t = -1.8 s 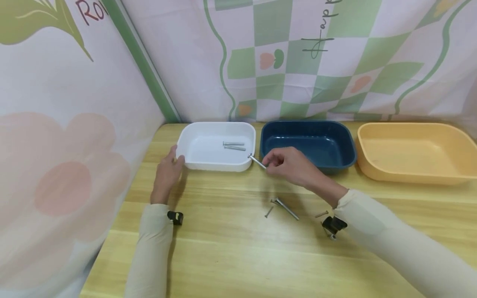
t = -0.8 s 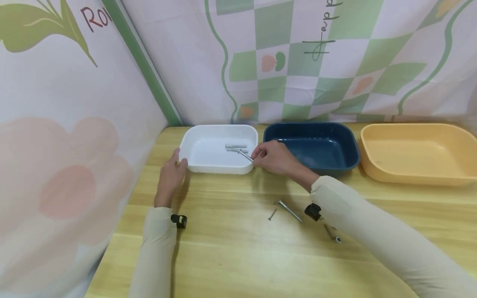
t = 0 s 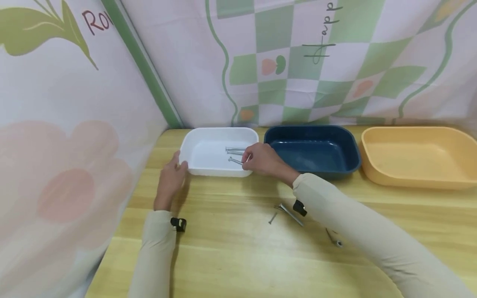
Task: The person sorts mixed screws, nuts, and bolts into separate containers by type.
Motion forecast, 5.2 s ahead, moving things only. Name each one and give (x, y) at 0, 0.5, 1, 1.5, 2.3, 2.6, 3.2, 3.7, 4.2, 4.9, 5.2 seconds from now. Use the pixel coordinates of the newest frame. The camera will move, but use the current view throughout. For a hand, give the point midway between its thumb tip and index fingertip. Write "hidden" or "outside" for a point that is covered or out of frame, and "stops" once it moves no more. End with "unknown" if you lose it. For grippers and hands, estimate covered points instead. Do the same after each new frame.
right hand: (255, 166) (257, 160) (277, 159) (294, 168) (314, 178) (321, 182) (321, 197) (311, 206) (304, 210) stops

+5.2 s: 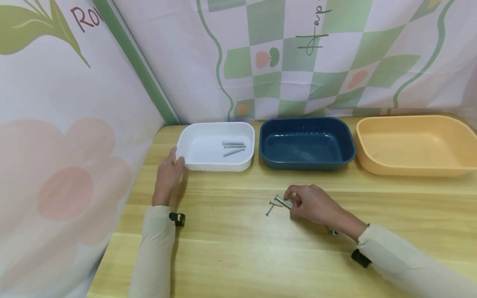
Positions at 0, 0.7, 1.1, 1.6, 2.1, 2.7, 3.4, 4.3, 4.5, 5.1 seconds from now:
long silver bolt: (285, 203) (280, 196) (270, 186) (258, 176) (247, 161) (240, 155) (232, 158) (236, 152) stops
right hand: (300, 206) (296, 198) (285, 189) (273, 178) (263, 164) (253, 157) (247, 159) (270, 155) (277, 158) (285, 162)

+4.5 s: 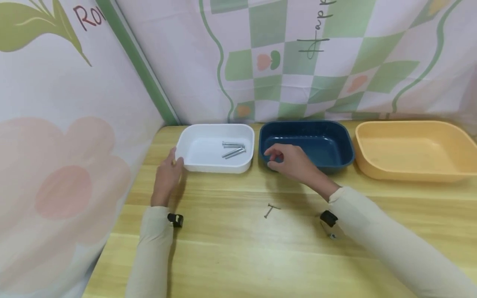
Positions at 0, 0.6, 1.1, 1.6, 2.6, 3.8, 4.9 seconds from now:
right hand: (277, 160) (285, 164) (296, 169) (306, 176) (329, 191) (330, 209) (325, 210)

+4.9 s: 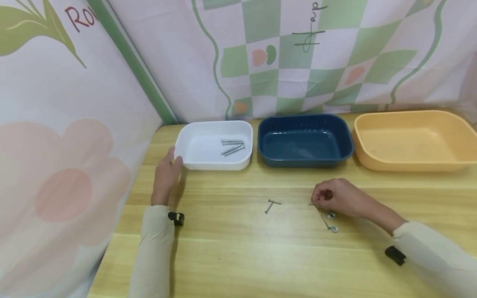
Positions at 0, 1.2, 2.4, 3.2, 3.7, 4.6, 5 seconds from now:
small thin screw: (313, 204) (272, 188) (237, 166) (230, 158) (230, 159) (231, 158) (235, 155)
right hand: (325, 204) (286, 186) (250, 168) (243, 157) (243, 158) (244, 157) (250, 155)

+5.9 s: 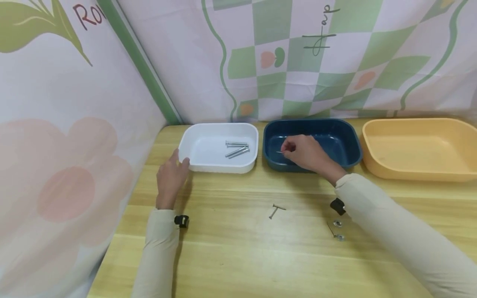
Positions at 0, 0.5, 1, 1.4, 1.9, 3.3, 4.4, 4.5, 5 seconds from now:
left hand: (191, 153) (191, 153) (192, 152) (196, 154) (223, 158) (280, 152) stops
right hand: (293, 153) (295, 153) (302, 151) (318, 153) (339, 161) (340, 188) (295, 201) (292, 202) (288, 205)

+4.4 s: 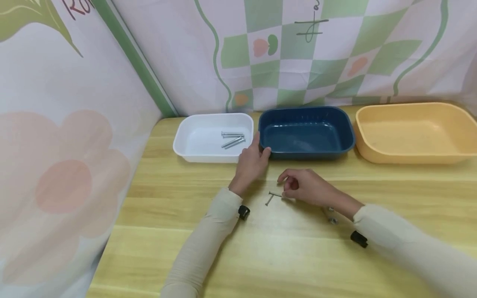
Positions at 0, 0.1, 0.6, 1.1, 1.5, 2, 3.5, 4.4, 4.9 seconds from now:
small thin screw: (276, 195) (276, 195) (274, 194) (274, 192) (275, 192) (277, 184) (295, 146) hidden hidden
right hand: (290, 189) (288, 190) (283, 193) (285, 192) (286, 192) (288, 185) (304, 147) (301, 146) (310, 149)

